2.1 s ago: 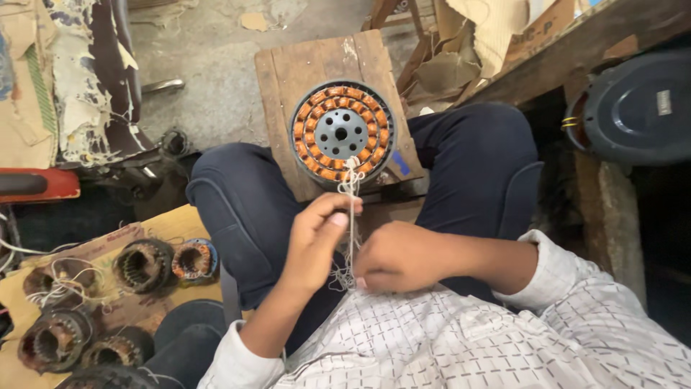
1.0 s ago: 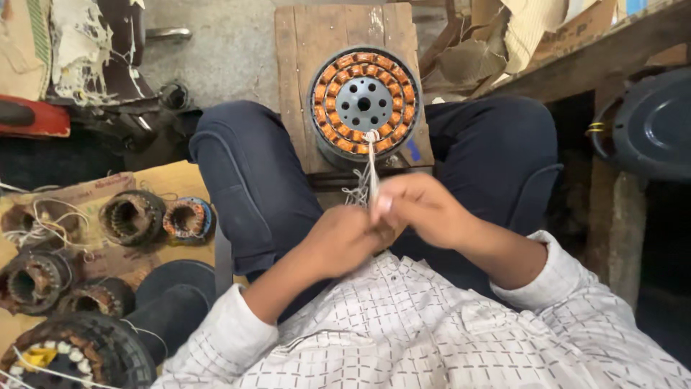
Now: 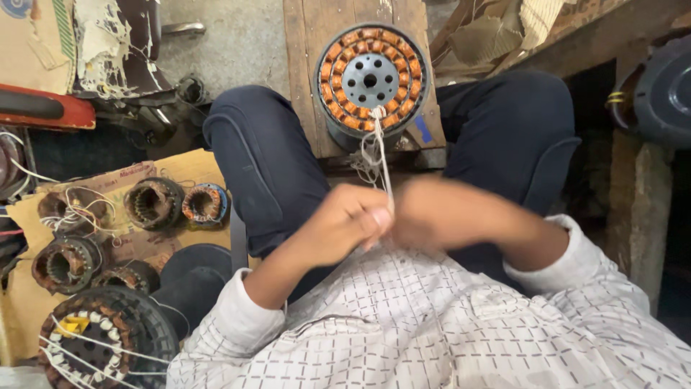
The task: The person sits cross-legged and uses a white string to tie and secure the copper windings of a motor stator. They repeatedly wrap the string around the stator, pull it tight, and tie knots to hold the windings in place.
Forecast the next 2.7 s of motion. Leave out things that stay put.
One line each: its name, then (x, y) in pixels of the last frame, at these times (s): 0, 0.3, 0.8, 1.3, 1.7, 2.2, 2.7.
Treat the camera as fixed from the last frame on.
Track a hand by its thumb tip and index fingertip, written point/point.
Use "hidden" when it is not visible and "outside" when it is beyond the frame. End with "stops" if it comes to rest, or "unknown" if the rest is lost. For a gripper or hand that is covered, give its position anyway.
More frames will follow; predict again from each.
white string: (383, 168) (396, 150) (354, 199) (343, 179) (324, 177) (341, 152) (332, 164)
left hand: (394, 222)/(396, 230) (388, 249)/(388, 254) (364, 345)/(367, 324) (350, 329)/(330, 323) (283, 214)/(286, 232) (297, 187)/(298, 210) (231, 220)/(232, 243)
right hand: (398, 245)/(399, 237) (408, 223)/(394, 231) (375, 275)/(363, 277) (354, 251)/(337, 264) (320, 273)/(325, 264) (423, 75)/(427, 81) (461, 77)/(482, 73)

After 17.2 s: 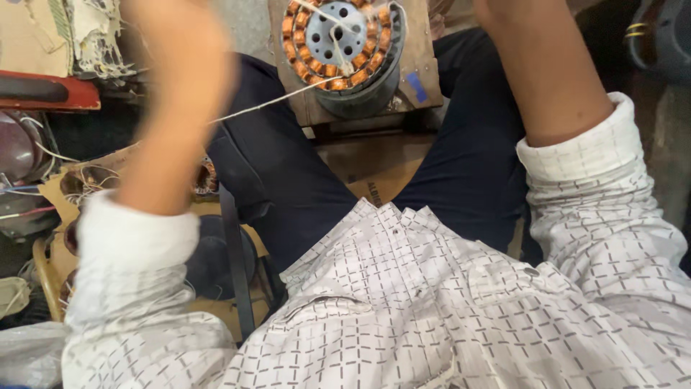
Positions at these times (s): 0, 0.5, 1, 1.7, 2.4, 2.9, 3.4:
white string: hidden hidden (263, 100) (351, 121) (358, 95) (364, 109) (383, 115)

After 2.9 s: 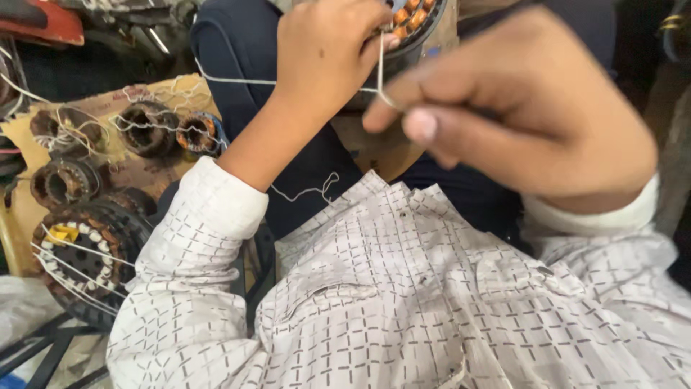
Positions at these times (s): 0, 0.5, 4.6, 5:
white string: (381, 81) (395, 94) (372, 111) (415, 117)
left hand: (390, 33)/(385, 16) (368, 39)/(364, 28) (365, 142)/(353, 149) (420, 177)/(408, 175)
right hand: (433, 116)/(402, 118) (432, 145)/(411, 148) (439, 29)/(420, 22) (393, 20)/(395, 16)

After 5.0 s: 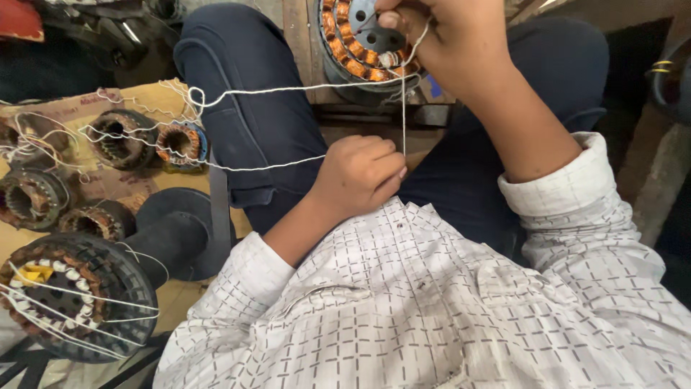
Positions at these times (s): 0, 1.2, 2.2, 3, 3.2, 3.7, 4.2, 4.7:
white string: (404, 113) (376, 124) (374, 95) (370, 99) (373, 99) (388, 112) (382, 158) (370, 152)
left hand: (405, 174)/(392, 171) (379, 169)/(371, 163) (355, 95)/(353, 77) (345, 91)/(339, 76) (347, 88)/(342, 82) (387, 261)/(374, 239) (353, 290)/(332, 286) (382, 172)/(386, 197)
right hand: (389, 12)/(391, 8) (390, 34)/(385, 35) (361, 50)/(368, 56) (379, 57)/(373, 60) (380, 64)/(379, 64) (383, 224)/(377, 214) (396, 227)/(376, 186) (368, 349)/(387, 320)

